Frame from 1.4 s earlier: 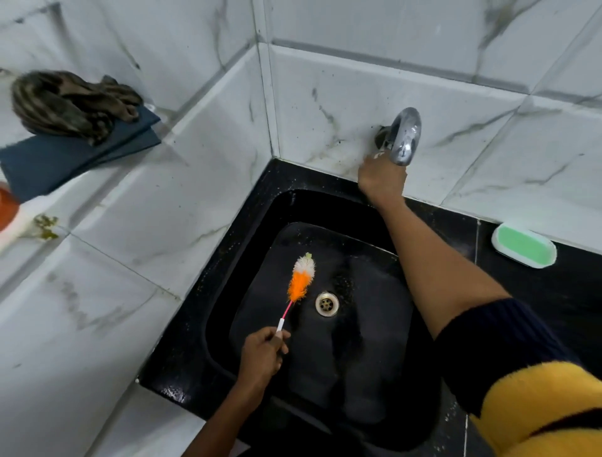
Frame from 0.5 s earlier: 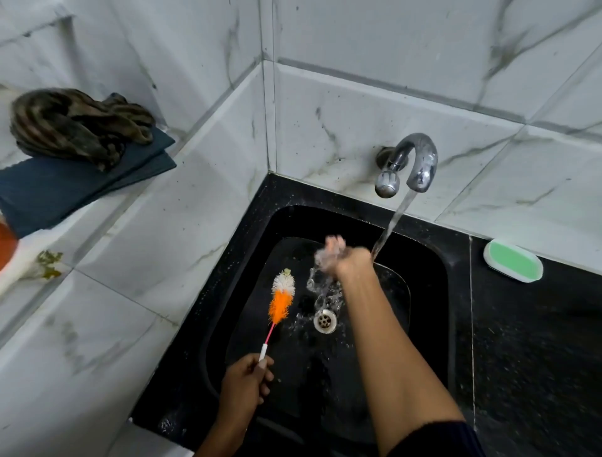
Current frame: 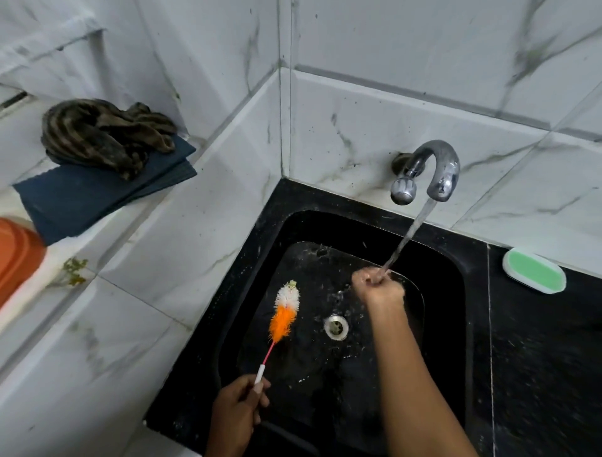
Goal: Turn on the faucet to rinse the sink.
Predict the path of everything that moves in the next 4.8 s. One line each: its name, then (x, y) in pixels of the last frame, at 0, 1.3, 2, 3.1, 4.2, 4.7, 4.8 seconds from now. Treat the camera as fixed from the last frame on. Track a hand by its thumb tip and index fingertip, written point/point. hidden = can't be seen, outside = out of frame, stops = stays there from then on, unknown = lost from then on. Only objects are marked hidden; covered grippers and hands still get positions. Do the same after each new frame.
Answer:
orange and white bottle brush: (280, 325) (296, 318) (307, 314) (279, 321) (269, 336) stops
left hand: (259, 386)/(269, 389) (277, 380)/(289, 383) (289, 377)/(300, 378) (265, 386)/(276, 387) (249, 402)/(261, 404) (244, 400)/(255, 401) (246, 401)/(256, 401)
right hand: (380, 281)/(382, 272) (468, 252)/(463, 236) (360, 292)/(361, 287) (356, 288)/(355, 283) (307, 222)/(290, 222) (361, 272)/(359, 262) (333, 254)/(318, 249)

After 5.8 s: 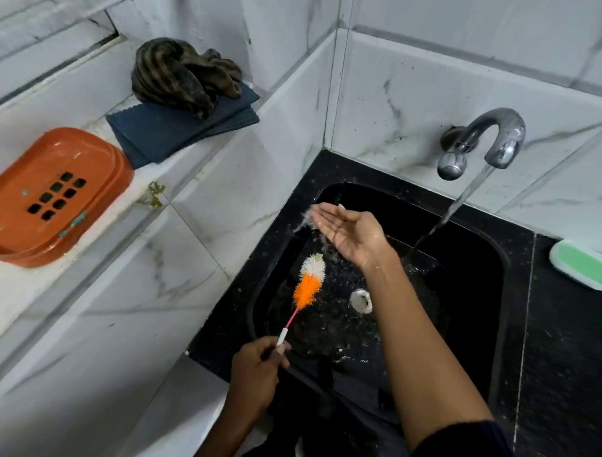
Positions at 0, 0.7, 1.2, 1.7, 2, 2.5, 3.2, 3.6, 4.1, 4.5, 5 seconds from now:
orange and white bottle brush: (305, 294) (300, 271) (307, 233) (323, 233) (318, 239) (315, 240) (309, 246) (309, 245) (307, 250) stops
left hand: (280, 347)/(291, 349) (274, 324)/(285, 329) (265, 256)/(266, 267) (280, 239)/(281, 246) (277, 244)/(276, 252) (276, 243)/(276, 248) (274, 248)/(270, 251) (273, 249)/(268, 252) (274, 252)/(271, 254) (273, 255)/(274, 256) (273, 256)/(269, 259)
right hand: (338, 211)/(319, 210) (376, 260)/(373, 254) (375, 262)/(374, 252) (351, 263)/(340, 256) (316, 270)/(301, 269) (397, 256)/(394, 256) (358, 273)/(353, 266) (396, 260)/(402, 257) (330, 299)/(318, 297) (404, 265)/(407, 264) (299, 330)/(285, 334)

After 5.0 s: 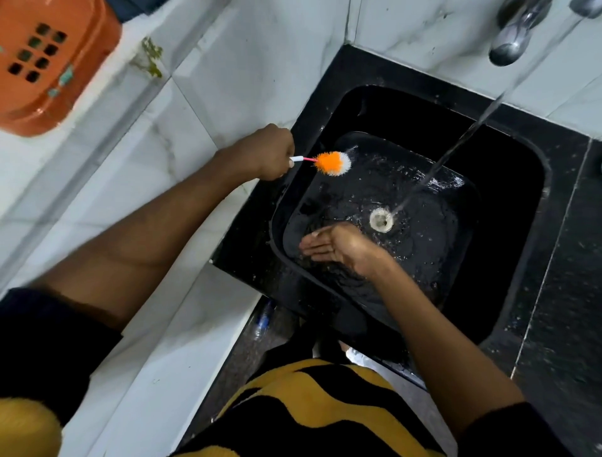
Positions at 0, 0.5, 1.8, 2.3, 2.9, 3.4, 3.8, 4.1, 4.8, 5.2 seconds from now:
orange and white bottle brush: (325, 162) (329, 174) (363, 190) (366, 200) (379, 208) (370, 208) (352, 194) (349, 195) (337, 193) (336, 190)
left hand: (290, 164)/(286, 169) (293, 177)/(286, 183) (325, 195)/(323, 201) (326, 208)/(327, 212) (337, 218)/(340, 225) (331, 222)/(334, 227) (318, 218)/(321, 228) (315, 219)/(321, 228) (301, 220)/(308, 228) (300, 220)/(310, 226)
right hand: (318, 241)/(304, 246) (424, 173)/(427, 171) (422, 249)/(412, 252) (408, 223)/(401, 223) (419, 186)/(412, 182) (485, 234)/(491, 238) (419, 182)/(418, 178) (429, 196)/(433, 190) (417, 189)/(415, 176) (468, 195)/(460, 176)

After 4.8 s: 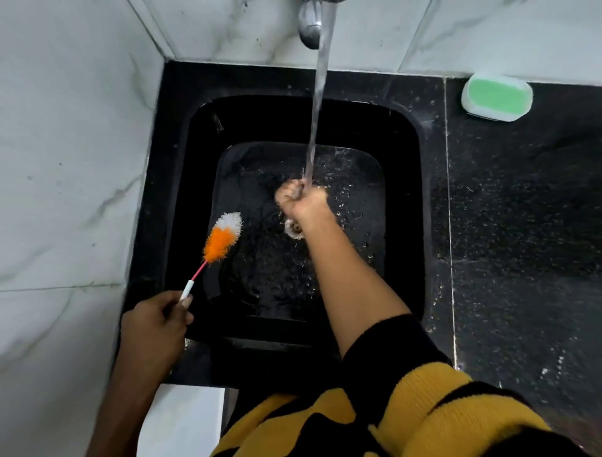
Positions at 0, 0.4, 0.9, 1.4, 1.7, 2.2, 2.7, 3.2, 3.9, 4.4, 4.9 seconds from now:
orange and white bottle brush: (216, 247) (212, 247) (204, 252) (210, 254) (201, 257) (197, 256) (188, 264) (180, 264) (173, 264) (176, 262) (184, 261)
left hand: (187, 297)/(197, 303) (184, 300)/(194, 305) (175, 308)/(188, 312) (185, 311)/(197, 320) (177, 317)/(190, 324) (175, 314)/(184, 330) (167, 326)/(175, 344) (156, 325)/(165, 344) (149, 325)/(161, 338) (151, 324)/(163, 334) (158, 322)/(168, 336)
right hand: (310, 191)/(299, 183) (360, 177)/(344, 163) (320, 176)/(305, 171) (315, 188)/(302, 187) (303, 205)/(298, 198) (325, 169)/(304, 165) (297, 180)/(287, 185) (316, 206)/(307, 199) (321, 212)/(317, 204) (253, 245)/(243, 257) (313, 197)/(305, 196)

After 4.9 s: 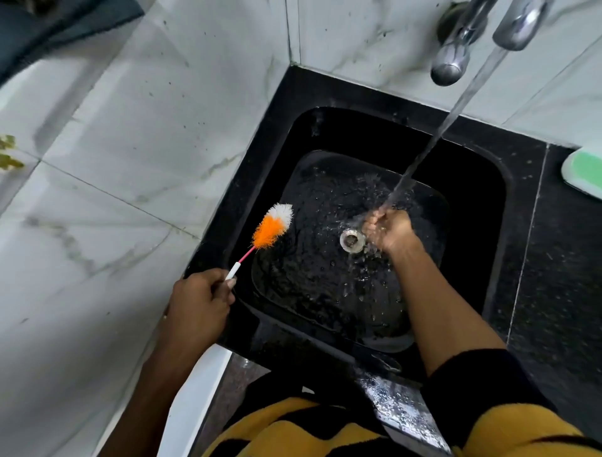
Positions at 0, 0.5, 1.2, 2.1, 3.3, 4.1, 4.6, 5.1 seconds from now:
orange and white bottle brush: (265, 234) (267, 235) (264, 235) (272, 229) (323, 229) (296, 283) (288, 279) (297, 267)
left hand: (228, 279)/(233, 294) (231, 280)/(236, 296) (229, 281)/(238, 292) (238, 276)/(245, 290) (284, 288)/(300, 304) (260, 341)/(276, 369) (253, 337)/(268, 361) (262, 323)/(276, 342)
right hand: (382, 216)/(376, 213) (379, 214)/(375, 212) (374, 208)/(355, 211) (391, 220)/(376, 222) (520, 37)/(476, 57) (472, 49)/(460, 46) unknown

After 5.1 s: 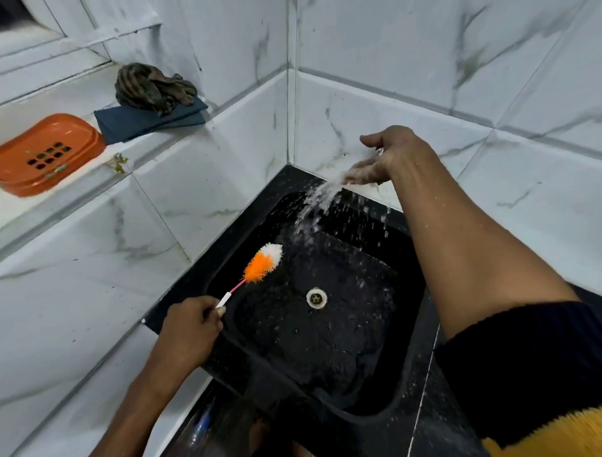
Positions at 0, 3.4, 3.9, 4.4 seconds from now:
orange and white bottle brush: (255, 269) (270, 242) (262, 245) (263, 247)
left hand: (222, 306)/(228, 320) (231, 269)/(229, 286) (223, 270)/(221, 286) (224, 273)/(228, 284)

